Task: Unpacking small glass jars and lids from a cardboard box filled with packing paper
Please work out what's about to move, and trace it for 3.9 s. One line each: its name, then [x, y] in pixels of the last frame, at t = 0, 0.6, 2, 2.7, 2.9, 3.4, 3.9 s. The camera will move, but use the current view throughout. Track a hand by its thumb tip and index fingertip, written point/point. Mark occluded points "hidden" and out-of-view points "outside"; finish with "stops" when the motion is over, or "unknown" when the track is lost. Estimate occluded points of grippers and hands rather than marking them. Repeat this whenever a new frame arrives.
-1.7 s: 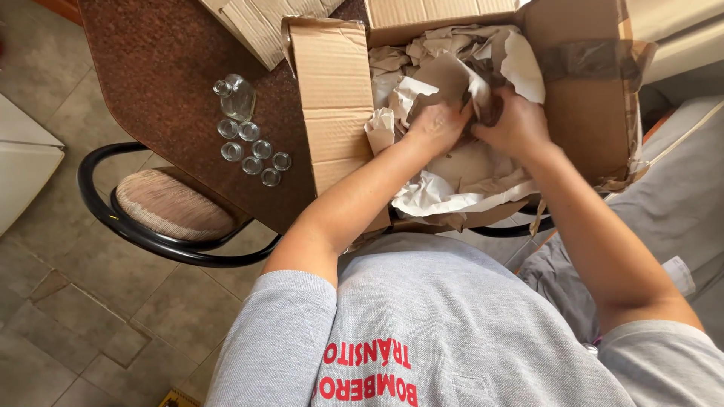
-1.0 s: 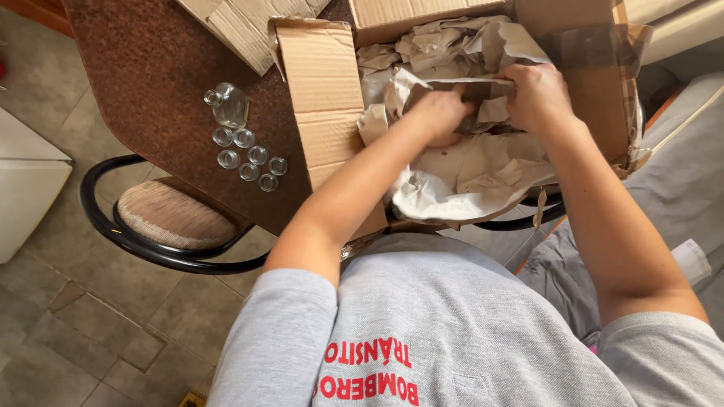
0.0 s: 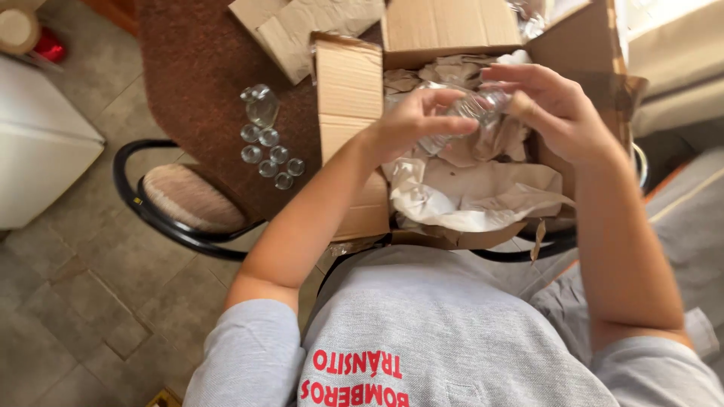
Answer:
large sheet of packing paper: [473, 170] [473, 170] [473, 170] [473, 170] [473, 170] [465, 174] [458, 155]
small glass jar: [489, 104] [277, 120] [301, 112] hidden hidden hidden hidden
small glass jar: [462, 113] [201, 164] [284, 136] stops
small glass jar: [434, 136] [209, 197] hidden hidden hidden hidden hidden
left hand: [471, 128]/[484, 114] [188, 170]/[208, 147] [335, 148]/[326, 133] [292, 140]/[290, 122] [303, 121]/[286, 86] [445, 179]/[487, 121] [417, 141]/[414, 126]
right hand: [508, 102]/[489, 76] [284, 133]/[277, 110] [299, 113]/[307, 100] [232, 112]/[234, 100] [429, 106]/[413, 77] [487, 240]/[493, 207] [499, 218]/[542, 166]

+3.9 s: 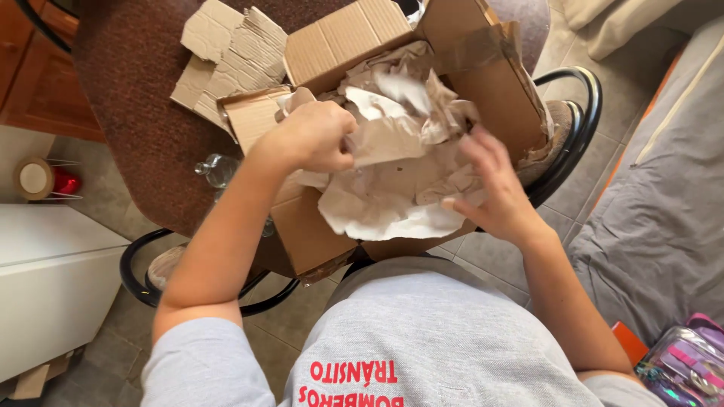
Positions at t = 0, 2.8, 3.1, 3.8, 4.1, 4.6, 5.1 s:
large sheet of packing paper: [396, 158] [387, 112] [391, 101] [353, 108] stops
pair of clear glass bottles: hidden hidden hidden [213, 188] [128, 191] [190, 172] [198, 177]
left hand: [348, 163]/[340, 150] [319, 57]/[310, 59] unknown
right hand: [446, 206]/[461, 145] [417, 170]/[405, 134] [419, 164]/[410, 137] [371, 213]/[319, 193] [369, 218]/[339, 194] [380, 203]/[361, 178] [423, 178]/[412, 151]

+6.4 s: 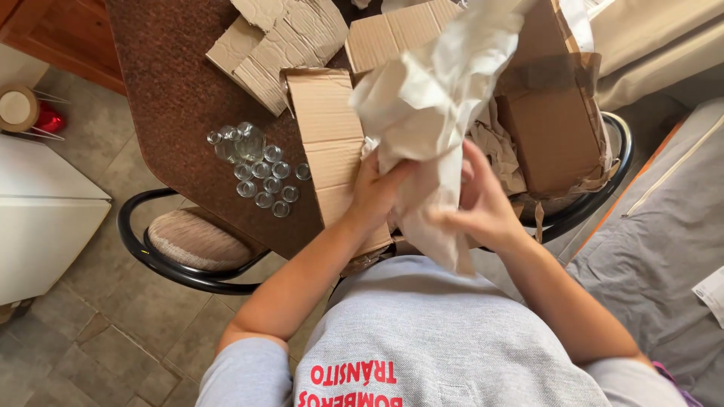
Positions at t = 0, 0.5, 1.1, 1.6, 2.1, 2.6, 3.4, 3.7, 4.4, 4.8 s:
taped white plastic bag of lids: [430, 212] [430, 212] [430, 212] [428, 207] [432, 136] [171, 120] [359, 146] [408, 147] [428, 172] [434, 163]
left hand: [421, 161]/[413, 138] [351, 169]/[344, 144] [349, 176]/[363, 168] [384, 187]/[393, 176] [449, 177]/[416, 116] [127, 117]/[145, 112] [344, 153]/[346, 154] [399, 149]/[396, 166] [451, 168]/[428, 152] [429, 160]/[428, 144]

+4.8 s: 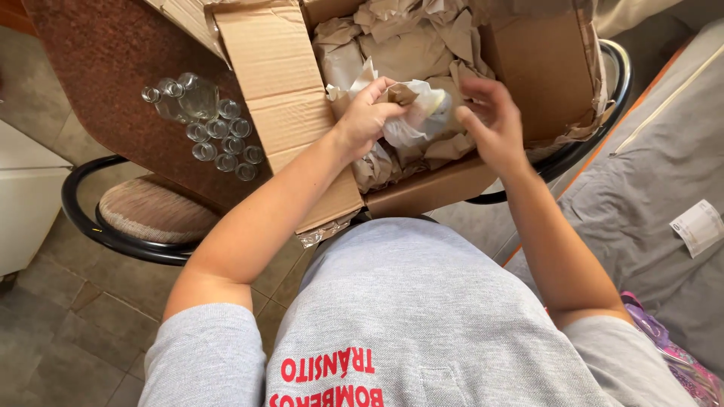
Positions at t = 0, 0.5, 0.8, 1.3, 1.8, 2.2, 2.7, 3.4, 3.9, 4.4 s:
taped white plastic bag of lids: [416, 113] [429, 120] [432, 114] [424, 108] [430, 116] [423, 109] [411, 118] [420, 124] [421, 110] [425, 109]
left hand: [408, 110]/[406, 91] [420, 80]/[413, 77] [413, 65]/[396, 68] [412, 67]/[429, 84] [425, 122]/[428, 96] [429, 93]/[431, 83] [430, 58]/[397, 81] [432, 124]/[405, 134] [425, 100]/[392, 108] [379, 89]/[391, 95]
right hand: [461, 108]/[467, 85] [453, 97]/[448, 115] [460, 99]/[456, 114] [479, 77]/[475, 69] [458, 86]/[464, 91] [467, 64]/[462, 89] [439, 94]/[435, 100] [433, 113]/[419, 120] [452, 109]/[452, 120] [469, 76]/[473, 79]

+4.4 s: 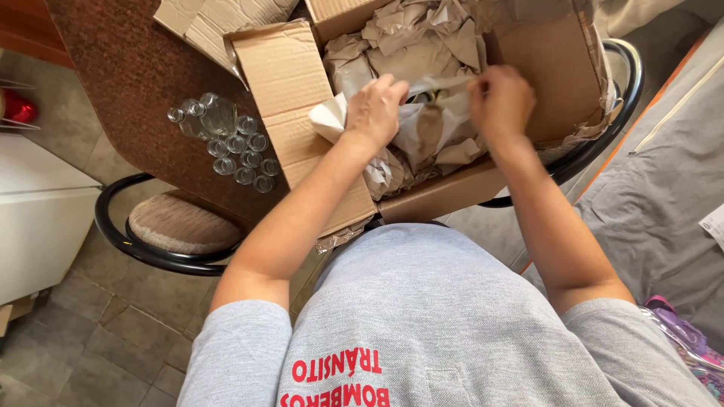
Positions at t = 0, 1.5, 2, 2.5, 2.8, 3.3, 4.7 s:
taped white plastic bag of lids: [433, 115] [435, 97] stops
gold metal lid: hidden [404, 133] [390, 127] [388, 129] [393, 131] [385, 135] [378, 148]
gold metal lid: hidden hidden hidden [460, 96] [418, 128] [386, 129] [379, 144]
left hand: [387, 98]/[399, 103] [398, 88]/[446, 87] [356, 90]/[404, 82] [360, 93]/[404, 85] [369, 98]/[410, 92] [374, 108]/[399, 106] [380, 111]/[391, 131]
right hand: [475, 80]/[479, 83] [411, 136]/[409, 138] [445, 113]/[454, 85] [459, 108]/[466, 105] [426, 128]/[415, 118] [478, 82]/[476, 81] [427, 122]/[419, 123]

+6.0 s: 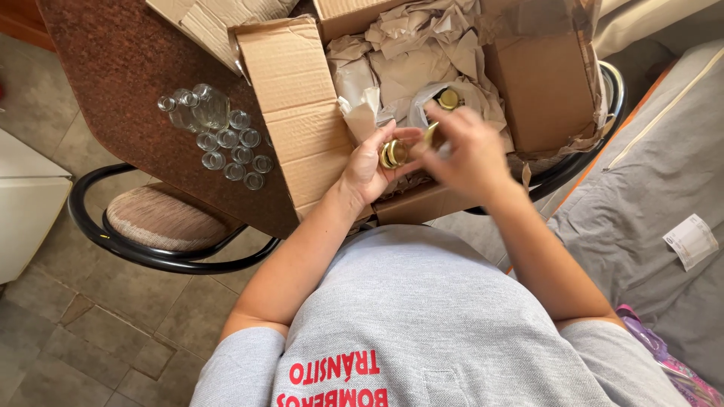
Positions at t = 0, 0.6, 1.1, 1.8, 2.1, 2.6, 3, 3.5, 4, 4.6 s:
gold metal lid: [388, 155] [390, 158] [392, 158] [390, 158] [389, 159] [393, 162] [396, 158] [417, 137] [438, 116] [380, 153]
gold metal lid: [431, 135] [397, 150] [397, 151] [399, 148] [397, 152] [401, 155] hidden hidden hidden hidden
gold metal lid: hidden hidden hidden hidden hidden hidden [457, 103] [464, 120] [479, 133] [409, 146]
left hand: [393, 122]/[417, 131] [394, 125]/[409, 137] [399, 127]/[413, 138] [397, 120]/[415, 129] [399, 125]/[411, 136] [405, 129]/[414, 141] [409, 127]/[415, 137] [449, 123]/[452, 110] [445, 140]/[445, 102] [379, 104]/[421, 118]
right hand: [420, 150]/[424, 110] [444, 110]/[456, 103] [451, 120]/[456, 119] [450, 112]/[453, 91] [456, 119]/[460, 109] [460, 116]/[465, 105] [457, 106]/[456, 102] [460, 114]/[460, 119] [471, 107]/[462, 111] [420, 147]/[421, 152]

